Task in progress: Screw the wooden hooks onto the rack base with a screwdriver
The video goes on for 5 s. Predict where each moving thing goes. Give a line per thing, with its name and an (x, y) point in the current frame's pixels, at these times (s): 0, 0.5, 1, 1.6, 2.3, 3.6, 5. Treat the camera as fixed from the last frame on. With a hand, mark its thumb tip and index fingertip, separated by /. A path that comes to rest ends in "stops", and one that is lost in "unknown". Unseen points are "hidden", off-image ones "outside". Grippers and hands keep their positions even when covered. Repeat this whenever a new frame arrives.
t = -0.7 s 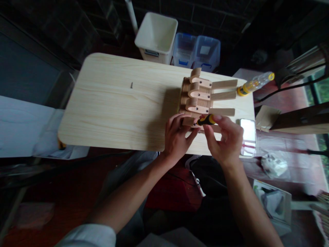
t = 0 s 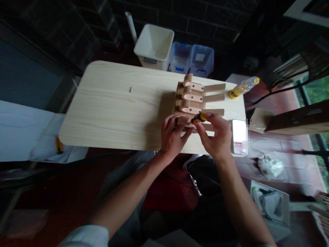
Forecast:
right hand: (196, 126)/(202, 116) (198, 124)/(207, 114) (196, 124)/(205, 113) (199, 123)/(206, 111) (197, 124)/(199, 111) (196, 125)/(201, 111) (197, 126)/(205, 113)

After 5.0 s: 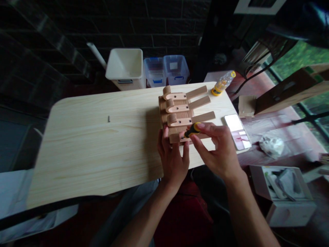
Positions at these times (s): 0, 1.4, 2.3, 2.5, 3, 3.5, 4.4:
yellow and black screwdriver: (192, 130) (192, 129) (191, 131) (190, 131) (189, 133) (191, 137) (195, 129)
right hand: (193, 141)/(197, 127) (193, 141)/(197, 126) (192, 143)/(197, 128) (191, 143)/(195, 129) (192, 143)/(194, 128) (193, 144)/(191, 132) (195, 139)/(200, 126)

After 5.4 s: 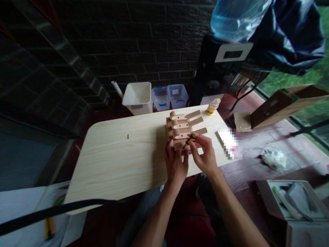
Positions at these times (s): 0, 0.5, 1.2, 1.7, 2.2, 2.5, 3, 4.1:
right hand: (191, 147)/(195, 136) (189, 145)/(190, 136) (189, 146)/(190, 137) (188, 145)/(187, 138) (191, 145)/(193, 137) (190, 145)/(191, 137) (189, 146)/(189, 139) (189, 145)/(188, 138)

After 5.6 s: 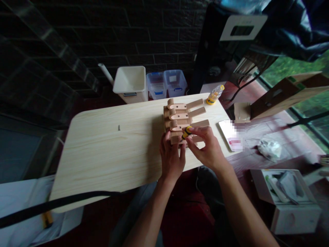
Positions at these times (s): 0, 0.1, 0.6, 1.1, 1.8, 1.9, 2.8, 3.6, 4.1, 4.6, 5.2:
right hand: (188, 140)/(188, 131) (187, 141)/(187, 131) (188, 140)/(189, 130) (187, 139)/(186, 129) (188, 140)/(189, 130) (188, 140)/(190, 131) (189, 141)/(193, 131) stops

